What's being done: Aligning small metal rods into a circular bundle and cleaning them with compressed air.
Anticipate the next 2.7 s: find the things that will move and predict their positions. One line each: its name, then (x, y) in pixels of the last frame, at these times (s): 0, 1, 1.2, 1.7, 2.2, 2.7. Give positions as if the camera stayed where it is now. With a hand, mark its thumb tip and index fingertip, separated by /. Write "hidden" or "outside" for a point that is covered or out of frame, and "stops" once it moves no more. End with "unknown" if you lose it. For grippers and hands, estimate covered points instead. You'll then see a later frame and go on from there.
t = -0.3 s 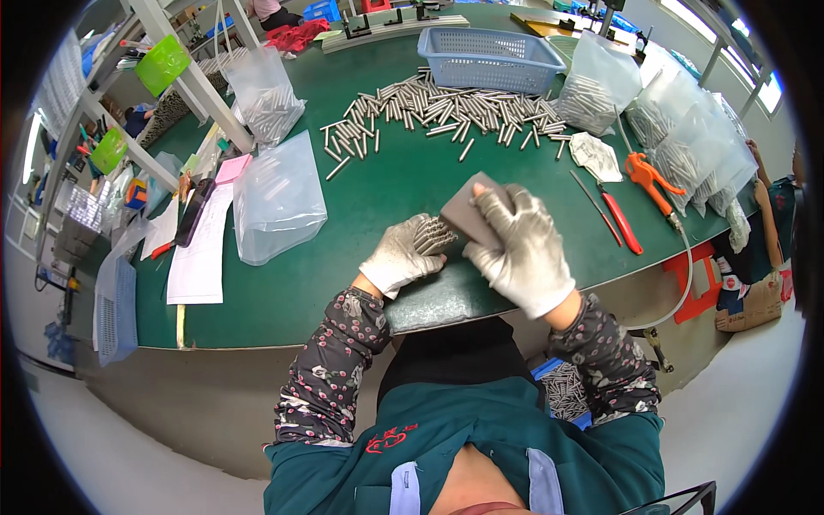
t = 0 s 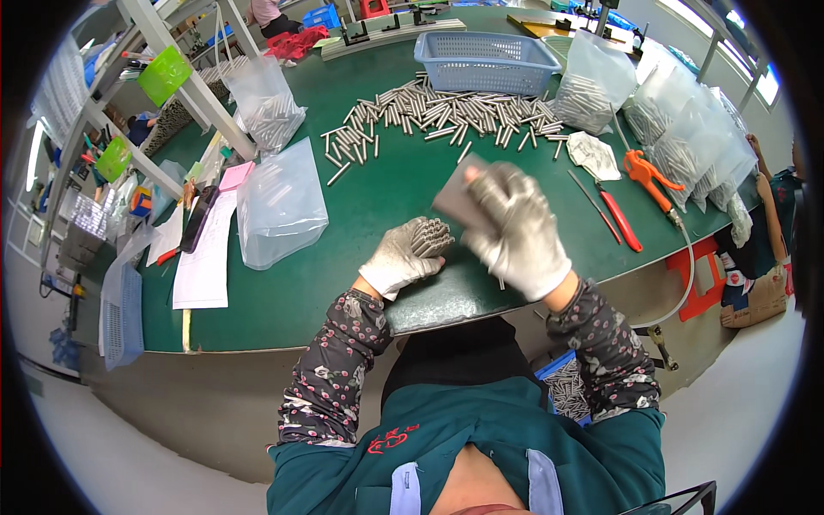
gray-brown sanding block: (469, 197) (510, 184) (458, 228) (480, 198) stops
left hand: (445, 268)/(443, 227) (440, 269)/(440, 230) (440, 271)/(441, 231) (445, 267)/(439, 232) (452, 271)/(449, 221) (451, 271)/(429, 193)
right hand: (474, 237)/(468, 180) (508, 217)/(499, 169) (481, 240)/(465, 190) (479, 222)/(479, 178) (441, 257)/(442, 225) (445, 259)/(444, 229)

